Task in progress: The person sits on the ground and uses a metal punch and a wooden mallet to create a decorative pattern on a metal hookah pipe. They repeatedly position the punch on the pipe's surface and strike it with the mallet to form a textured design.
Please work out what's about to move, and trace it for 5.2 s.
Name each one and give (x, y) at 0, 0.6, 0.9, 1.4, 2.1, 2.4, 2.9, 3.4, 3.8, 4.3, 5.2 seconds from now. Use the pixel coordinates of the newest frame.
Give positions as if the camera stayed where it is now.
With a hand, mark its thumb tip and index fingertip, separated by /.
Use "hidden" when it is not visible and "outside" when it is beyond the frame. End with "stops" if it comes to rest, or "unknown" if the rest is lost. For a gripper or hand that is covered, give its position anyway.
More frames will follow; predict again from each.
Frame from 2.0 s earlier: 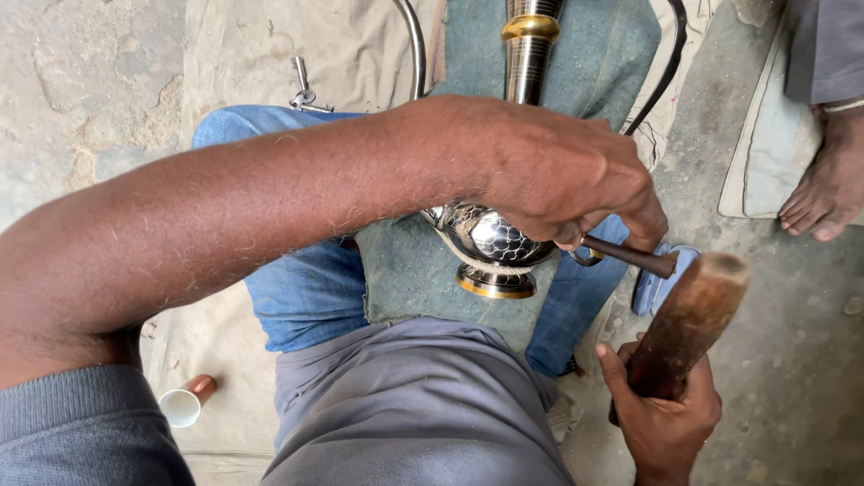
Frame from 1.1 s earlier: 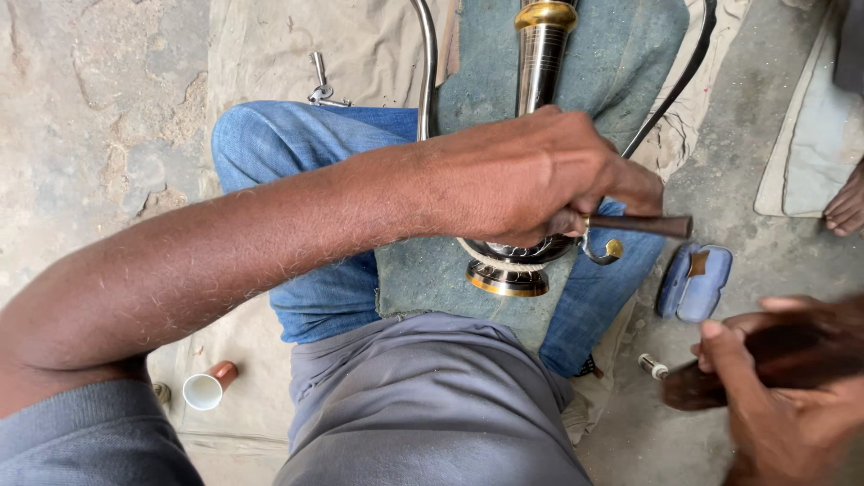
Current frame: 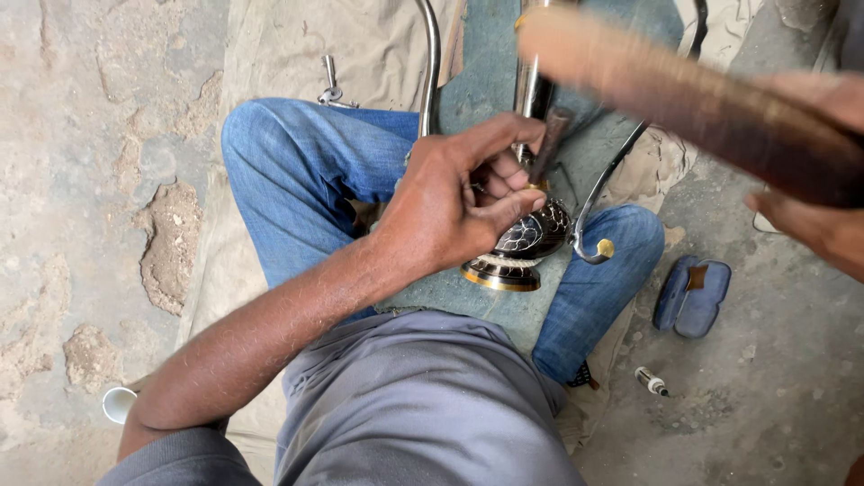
dark metal punch: (547, 151) (541, 150) (557, 158) (570, 158) (586, 172) (594, 184) (647, 236) (645, 277) (641, 253) (626, 203) (620, 308)
wooden mallet stick: (702, 108) (746, 63) (692, 115) (761, 82) (847, 101) (849, 127) (762, 307) (755, 391) (731, 336) (760, 373) (733, 428)
left hand: (537, 200)/(545, 134) (551, 201)/(534, 152) (561, 206)/(550, 149) (563, 212)/(568, 154) (577, 225)/(583, 164) (582, 238)/(594, 182) (600, 259)/(680, 218) (607, 262)/(691, 274) (610, 253)/(686, 233) (591, 239)/(627, 188) (601, 285)/(644, 300)
right hand: (727, 179)/(734, 118) (770, 170)/(773, 102) (737, 165)/(737, 92) (745, 178)/(745, 112) (751, 187)/(771, 171) (776, 211)/(797, 174) (679, 355)/(717, 317) (649, 381)/(696, 377) (675, 362)/(730, 346) (747, 332)/(763, 345) (638, 366)/(661, 382)

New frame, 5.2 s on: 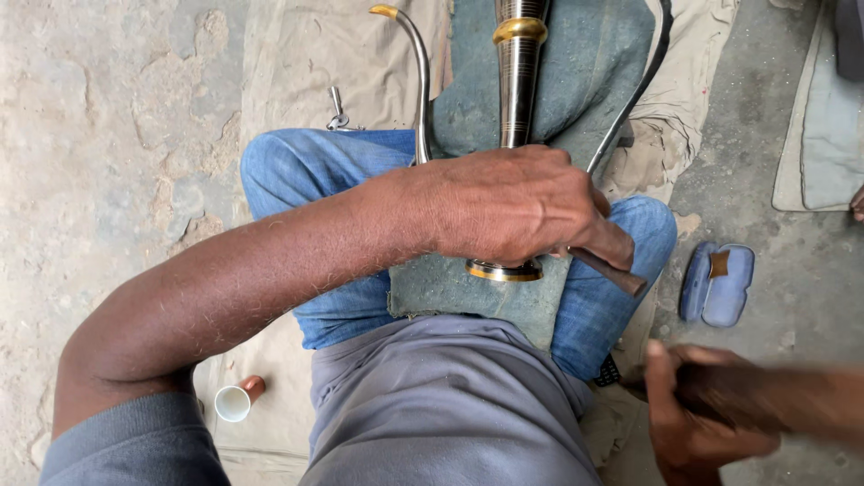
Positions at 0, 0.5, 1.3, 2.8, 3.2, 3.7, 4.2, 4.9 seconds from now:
dark metal punch: (603, 269) (403, 159) (424, 132) (523, 109) (482, 114) (481, 108) (490, 86) outside
wooden mallet stick: (756, 396) (592, 341) (582, 338) stops
black and gold metal hookah vessel: (512, 182) (512, 182) (523, 180) (607, 135) (613, 180) (606, 166) (613, 173) (547, 160)
blue-green cloth: (506, 169) (506, 169) (506, 169) (506, 169) (506, 169) (596, 127) (554, 124) (539, 124)
left hand: (582, 247)/(627, 258) (411, 180)/(398, 149) (436, 151)/(429, 114) (560, 102)/(545, 91) (518, 91)/(515, 88) (533, 99)/(527, 91) (522, 63)/(505, 46) outside
right hand: (645, 338)/(671, 352) (581, 345)/(602, 309) (557, 224)/(585, 204) (624, 152)/(632, 140) (648, 248)/(656, 243) (629, 237)/(634, 228) (626, 239)/(649, 221) (620, 294)/(614, 261)

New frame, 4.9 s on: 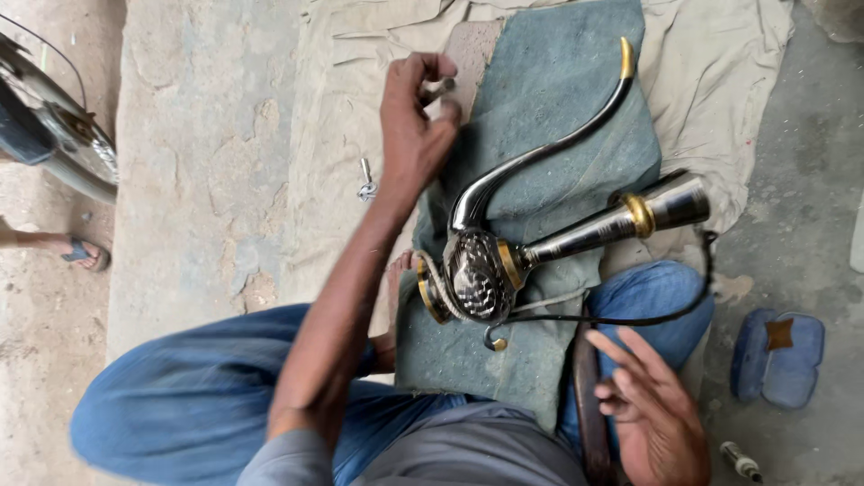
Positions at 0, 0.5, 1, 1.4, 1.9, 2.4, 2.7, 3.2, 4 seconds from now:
dark metal punch: (440, 90) (498, 95) (556, 102) (581, 124) (572, 120) (571, 131) (579, 156) (479, 99) (547, 119)
wooden mallet stick: (591, 412) (628, 358) (832, 379) (755, 209) (773, 168) (819, 239) (749, 238) (811, 339) (854, 370)
left hand: (443, 93)/(452, 69) (496, 103)/(511, 79) (550, 132)/(571, 86) (560, 154)/(603, 99) (551, 146)/(582, 97) (552, 152)/(584, 106) (556, 157)/(603, 131) (484, 130)/(484, 92) (538, 158)/(542, 137)
right hand: (623, 373)/(623, 334) (619, 373)/(640, 307) (762, 374)/(815, 327) (693, 274)/(748, 215) (721, 246)/(753, 197) (717, 268)/(754, 249) (685, 295)/(737, 259) (747, 318)/(823, 283) (800, 344)/(836, 311)

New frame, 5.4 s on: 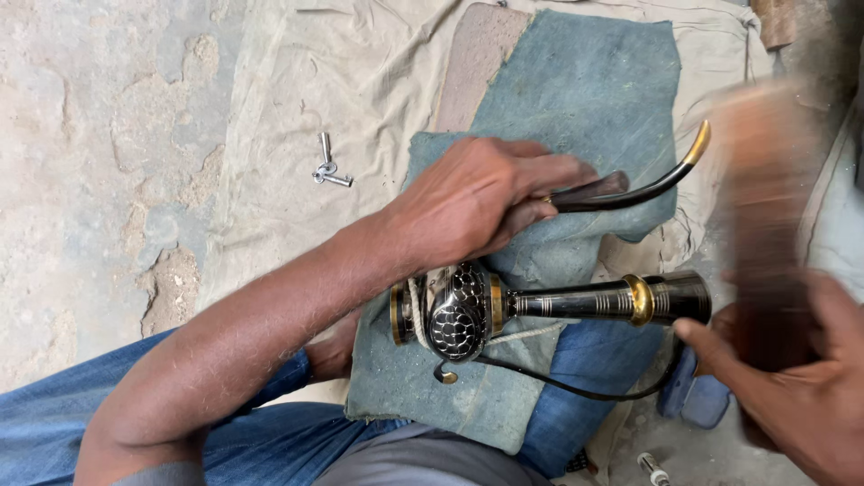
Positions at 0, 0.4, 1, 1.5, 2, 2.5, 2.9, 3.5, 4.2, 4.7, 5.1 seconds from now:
dark metal punch: (586, 192) (589, 214) (585, 239) (533, 148) (519, 159) (521, 172) (570, 199) (570, 228) (526, 172) (509, 152) (536, 152)
wooden mallet stick: (769, 257) (712, 310) (632, 359) (770, 366) (743, 127) (816, 282) (692, 278) (650, 328) (725, 360) (739, 381) (837, 316)
left hand: (564, 213)/(591, 170) (564, 209)/(617, 188) (563, 201)/(596, 219) (523, 192)/(539, 145) (518, 203)/(518, 151) (521, 213)/(530, 158) (543, 216)/(584, 180) (553, 221)/(604, 215) (510, 205)/(539, 163) (496, 198)/(511, 158) (520, 191)/(542, 141)
right hand: (700, 343)/(741, 310) (644, 362)/(685, 327) (570, 402)/(597, 374) (701, 363)/(745, 303) (736, 226)/(730, 167) (719, 282)/(753, 277) (665, 355)/(702, 332) (607, 379)/(646, 359) (644, 377)/(666, 372) (663, 435)/(694, 385) (722, 369)/(764, 343)

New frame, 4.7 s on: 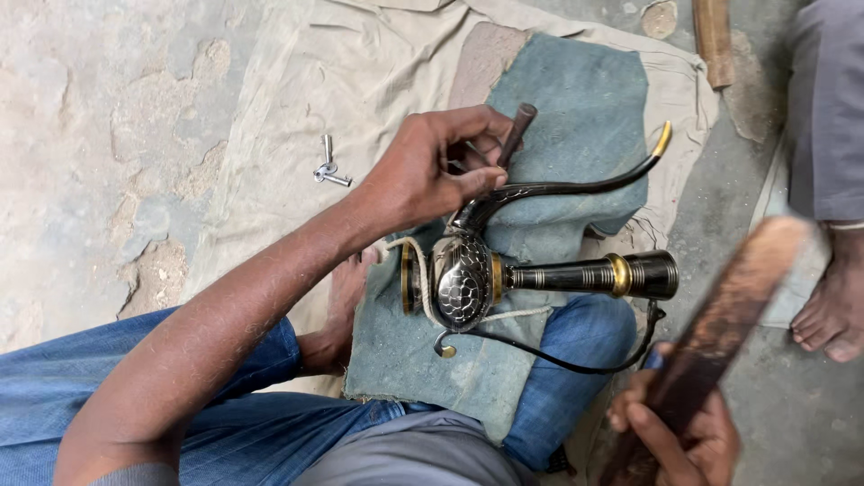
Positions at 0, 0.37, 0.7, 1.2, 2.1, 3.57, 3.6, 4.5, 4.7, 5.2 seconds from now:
dark metal punch: (513, 139) (535, 142) (545, 144) (505, 142) (532, 173) (544, 158) (546, 158) (484, 158) (477, 160) (497, 167)
wooden mallet stick: (702, 351) (776, 281) (773, 156) (687, 114) (637, 204) (749, 209) (738, 197) (643, 141) (738, 117) (724, 153)
left hand: (500, 179)/(514, 145) (519, 176)/(540, 133) (526, 179)/(559, 127) (505, 180)/(503, 131) (516, 191)/(533, 159) (520, 185)/(558, 138) (521, 187)/(558, 141) (492, 190)/(484, 140) (488, 194)/(477, 149) (500, 195)/(503, 151)
right hand: (639, 404)/(664, 358) (688, 333)/(721, 308) (704, 260)/(726, 235) (690, 199)/(689, 143) (668, 293)/(690, 249) (674, 289)/(705, 242) (676, 288)/(704, 242) (675, 194)/(675, 144) (678, 201)/(681, 150) (669, 261)/(696, 237)

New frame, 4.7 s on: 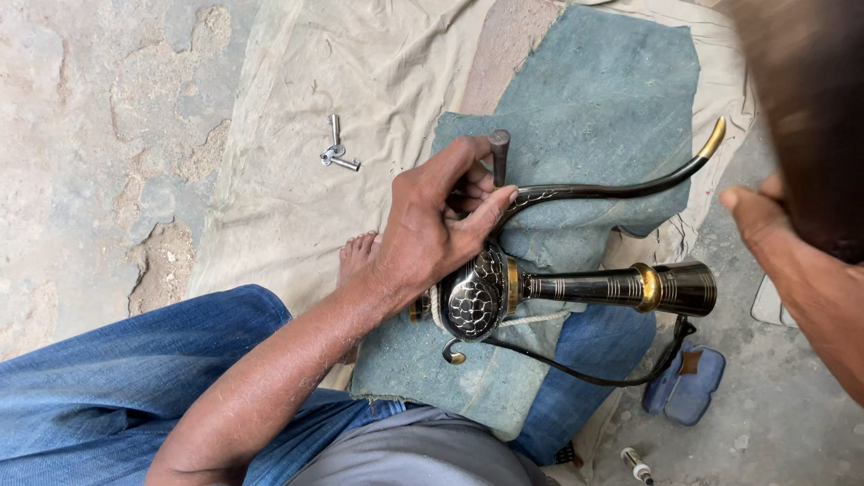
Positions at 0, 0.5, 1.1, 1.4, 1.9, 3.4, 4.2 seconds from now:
dark metal punch: (499, 161) (523, 174) (572, 197) (574, 217) (549, 137) (512, 160) (496, 156)
wooden mallet stick: (814, 121) (787, 158) (764, 259) (703, 319) (731, 338) (662, 159) (780, 129)
left hand: (510, 198)/(500, 148) (524, 204)/(531, 155) (542, 209)/(586, 174) (546, 204)/(589, 200) (538, 180)/(573, 107) (508, 201)/(511, 144) (507, 186)/(503, 140)
right hand: (727, 215)/(738, 157) (708, 276)/(742, 251) (655, 345)/(691, 322) (630, 375)/(654, 357) (633, 398)/(662, 367) (717, 220)/(725, 165) (771, 245)/(786, 242)

